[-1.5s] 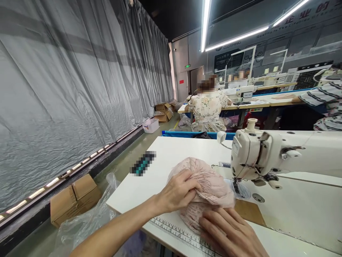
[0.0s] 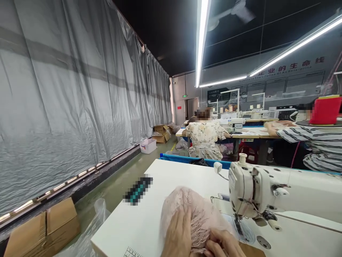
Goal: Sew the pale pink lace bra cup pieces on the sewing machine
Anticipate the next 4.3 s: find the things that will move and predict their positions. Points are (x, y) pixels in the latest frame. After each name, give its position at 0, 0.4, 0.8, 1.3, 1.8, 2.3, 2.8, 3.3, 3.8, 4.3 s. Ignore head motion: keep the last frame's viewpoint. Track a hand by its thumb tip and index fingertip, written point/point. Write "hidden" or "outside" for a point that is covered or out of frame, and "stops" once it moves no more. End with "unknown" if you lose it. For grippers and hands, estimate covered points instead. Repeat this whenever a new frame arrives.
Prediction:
stack of pale pink lace pieces: (193, 223) (199, 225) (202, 232) stops
left hand: (196, 247)/(188, 208) (203, 229)/(204, 224) outside/(215, 231) (202, 222)/(203, 216) (204, 236)/(209, 235) (202, 242)/(211, 244) (198, 234)/(200, 238) (202, 241)/(202, 239) (196, 231)/(197, 233) (198, 234)/(196, 233)

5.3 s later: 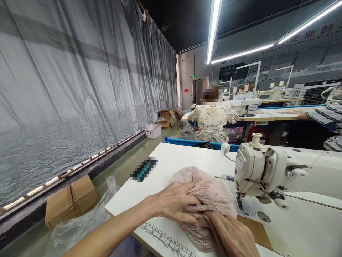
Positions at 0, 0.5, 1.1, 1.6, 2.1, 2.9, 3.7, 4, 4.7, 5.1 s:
left hand: (197, 230)/(198, 207) (193, 215)/(196, 207) (193, 203)/(195, 202) (187, 195)/(190, 197) (192, 215)/(191, 204) (190, 201)/(196, 198) (192, 205)/(200, 198) (191, 204)/(200, 198) (193, 209)/(201, 199) (195, 210)/(201, 199)
right hand: (215, 222)/(207, 222) (210, 216)/(207, 220) (209, 226)/(198, 221) (206, 220)/(201, 218) (206, 216)/(206, 222) (208, 228)/(192, 220) (210, 227)/(200, 221) (211, 229)/(205, 226) (213, 236)/(207, 231) (214, 238)/(205, 237)

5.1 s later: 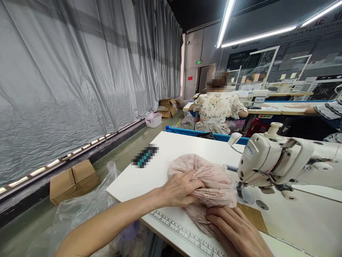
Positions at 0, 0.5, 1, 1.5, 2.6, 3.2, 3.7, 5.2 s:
left hand: (197, 196)/(204, 186) (207, 216)/(205, 187) (201, 198)/(205, 187) (207, 223)/(208, 188) (199, 194)/(208, 183) (204, 205)/(208, 183) (202, 196)/(209, 183) (198, 198)/(210, 184)
right hand: (216, 223)/(206, 221) (216, 210)/(211, 210) (215, 222)/(208, 224) (216, 217)/(211, 219) (211, 218)/(204, 211) (213, 210)/(207, 203) (211, 220)/(203, 213) (208, 218)/(201, 214)

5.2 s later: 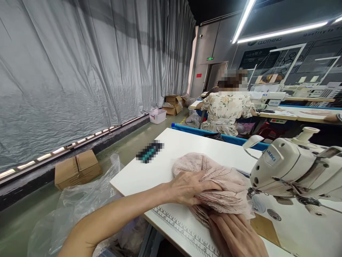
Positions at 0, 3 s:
stack of pale pink lace pieces: (212, 189) (187, 178)
left hand: (206, 200)/(219, 187) (204, 196)/(216, 163)
right hand: (217, 223)/(208, 218) (206, 177)/(209, 165)

